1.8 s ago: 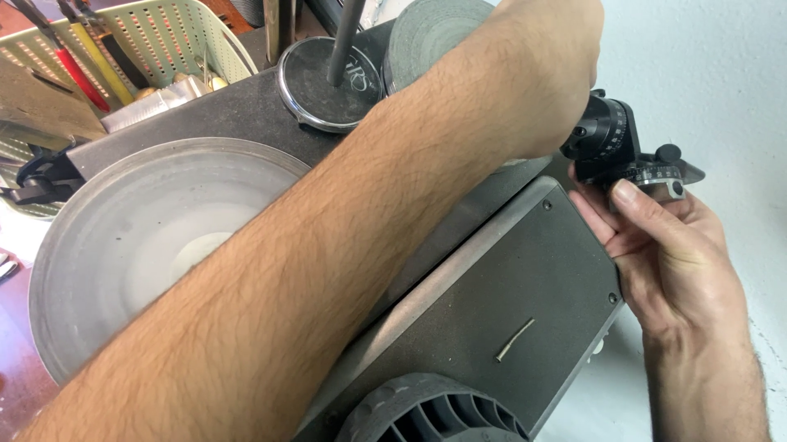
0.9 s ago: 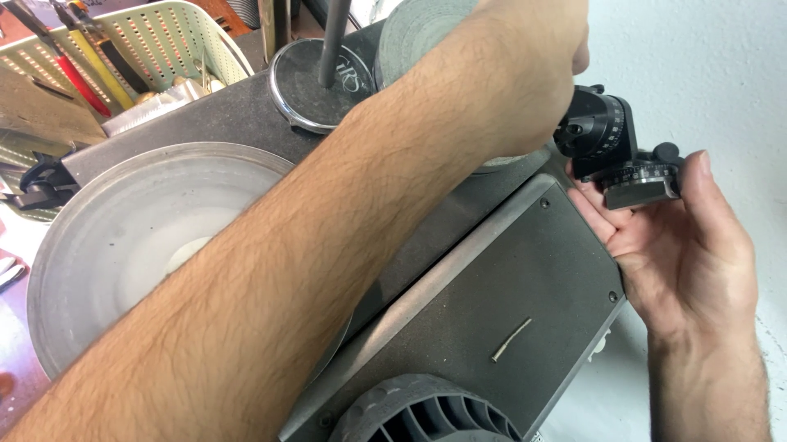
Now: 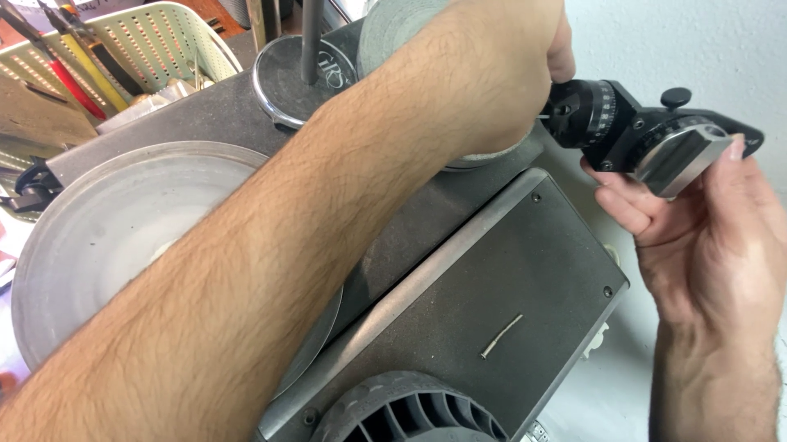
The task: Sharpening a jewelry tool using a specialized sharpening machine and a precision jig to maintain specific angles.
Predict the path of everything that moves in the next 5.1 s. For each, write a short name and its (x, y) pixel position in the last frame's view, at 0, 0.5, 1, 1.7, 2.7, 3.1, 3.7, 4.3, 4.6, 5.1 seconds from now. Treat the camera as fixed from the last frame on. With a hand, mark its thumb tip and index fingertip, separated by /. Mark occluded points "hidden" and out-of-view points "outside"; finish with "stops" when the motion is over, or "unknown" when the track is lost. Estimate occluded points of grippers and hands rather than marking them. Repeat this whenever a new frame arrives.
black angle-dial sharpening jig: (637, 133) (640, 125) (642, 123) (636, 120) (709, 13) hidden hidden hidden hidden outside
left hand: (485, 103)/(561, 104) (474, 104)/(520, 99) (491, 96)/(565, 48) (495, 69)/(560, 44) unknown
right hand: (734, 145)/(665, 117) (750, 132)/(671, 119) (757, 123)/(686, 112) (744, 119)/(693, 109) outside unknown

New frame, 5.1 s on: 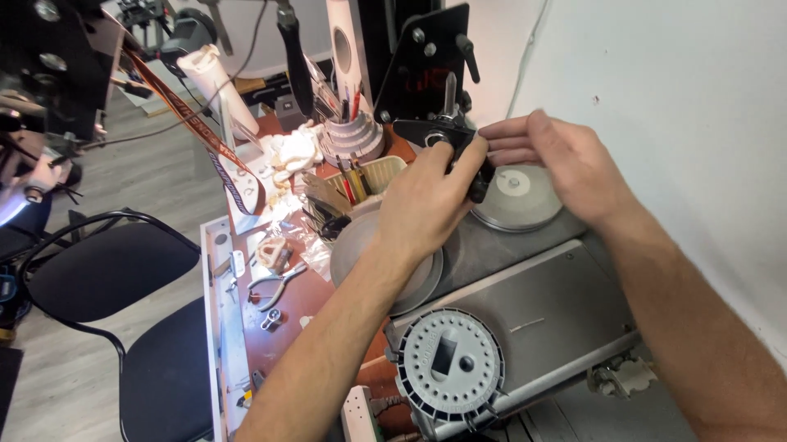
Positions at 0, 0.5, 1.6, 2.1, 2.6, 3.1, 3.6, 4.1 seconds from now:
black angle-dial sharpening jig: (453, 142) (464, 156) (456, 152) (458, 159) (465, 163) (466, 158) (462, 169) (463, 173)
left hand: (471, 192)/(487, 136) (459, 198)/(481, 145) (464, 207)/(471, 135) (435, 135)/(418, 100) (462, 137)/(466, 128) (465, 141)/(430, 145) (462, 152)/(466, 144) (461, 163)/(469, 145)
right hand: (537, 108)/(485, 126) (518, 153)/(489, 139) (466, 228)/(485, 150) (472, 205)/(483, 156) (479, 206)/(488, 158) (482, 201)/(486, 155) (471, 216)/(479, 169) (463, 227)/(479, 175)

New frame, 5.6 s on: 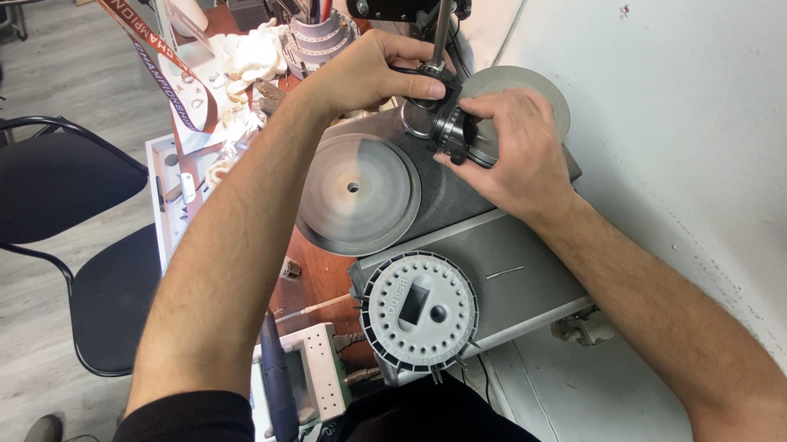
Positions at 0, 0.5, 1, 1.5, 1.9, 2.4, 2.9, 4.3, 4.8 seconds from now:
black angle-dial sharpening jig: (446, 108) (443, 110) (442, 111) (439, 113) (429, 110) (427, 110) (429, 110) (443, 112) (442, 110)
left hand: (446, 90)/(444, 85) (444, 91)/(449, 82) (442, 91)/(449, 80) (438, 91)/(423, 84) (433, 95)/(430, 89) (433, 97)/(430, 89) (433, 94)/(430, 86) (439, 99)/(428, 76) (438, 97)/(432, 83)
right hand: (438, 154)/(468, 109) (433, 151)/(469, 112) (432, 154)/(467, 111) (425, 158)/(465, 116) (412, 165)/(460, 122) (410, 163)/(459, 123) (410, 164)/(457, 124) (441, 162)/(463, 119) (433, 158)/(462, 119)

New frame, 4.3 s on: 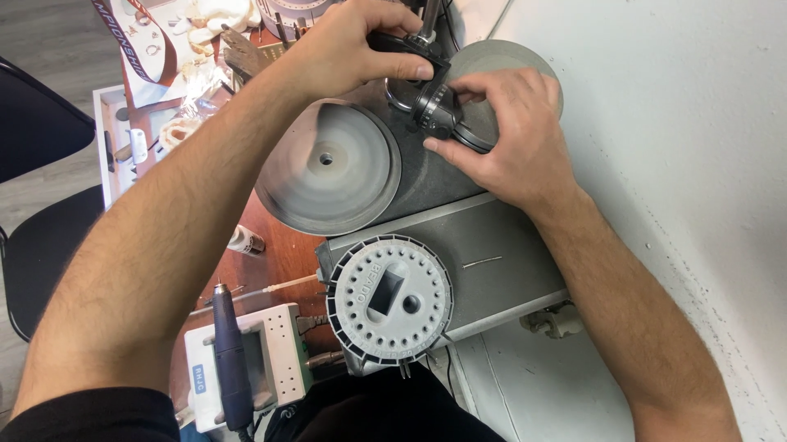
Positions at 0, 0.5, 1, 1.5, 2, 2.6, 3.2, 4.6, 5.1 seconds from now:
left hand: (429, 72)/(419, 44) (428, 68)/(422, 52) (426, 70)/(418, 65) (425, 71)/(424, 51) (426, 71)/(425, 65) (425, 71)/(423, 64) (423, 71)/(417, 36) (428, 69)/(403, 73) (428, 67)/(414, 68)
right hand: (426, 142)/(454, 95) (418, 137)/(453, 96) (421, 137)/(453, 96) (422, 135)/(454, 96) (422, 137)/(453, 99) (422, 135)/(453, 99) (422, 130)/(451, 98) (428, 126)/(449, 98) (440, 129)/(455, 81)

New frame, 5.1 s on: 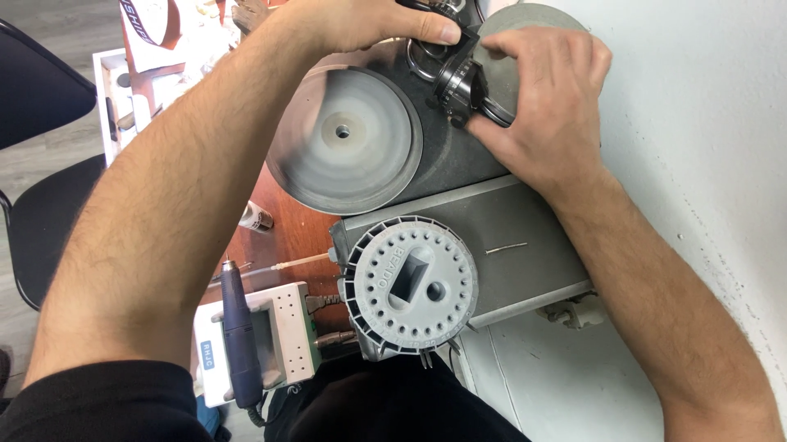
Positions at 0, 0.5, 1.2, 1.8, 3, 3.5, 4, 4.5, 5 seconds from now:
black angle-dial sharpening jig: (457, 64) (453, 62) (451, 60) (448, 61) (458, 67) (454, 65) (451, 66) (439, 69) (419, 74)
left hand: (457, 32)/(440, 34) (454, 38)/(443, 31) (452, 41)/(413, 35) (442, 37)/(446, 27) (459, 44)/(386, 17) (452, 43)/(450, 31) (450, 43)/(457, 32) (434, 45)/(447, 34) (426, 45)/(412, 24)
right hand: (466, 103)/(487, 49) (473, 102)/(518, 18) (474, 110)/(513, 30) (454, 131)/(511, 29) outside outside (553, 10)/outside (543, 14)/outside (533, 20)/(533, 3)

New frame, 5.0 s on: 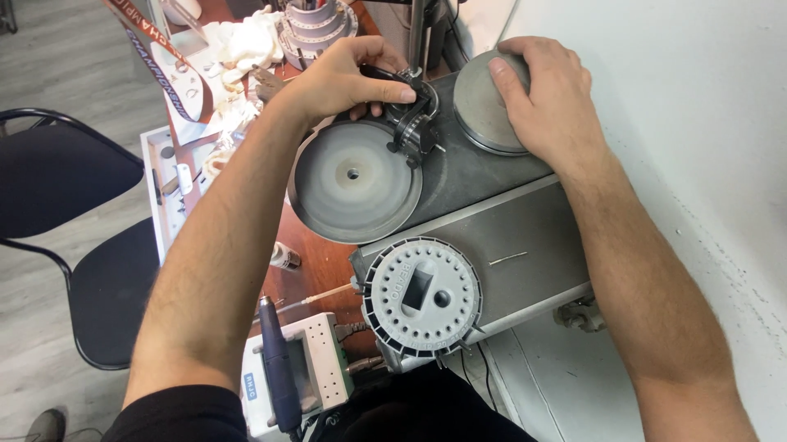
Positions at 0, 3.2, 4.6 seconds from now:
black angle-dial sharpening jig: (412, 118) (427, 7) (378, 69)
grey-green abrasive disc: (507, 98) (354, 170) (354, 170)
left hand: (414, 95)/(401, 79) outside (322, 89)/(337, 71)
right hand: (500, 64)/(501, 49) (444, 125)/(438, 116) (411, 77)/(423, 40)

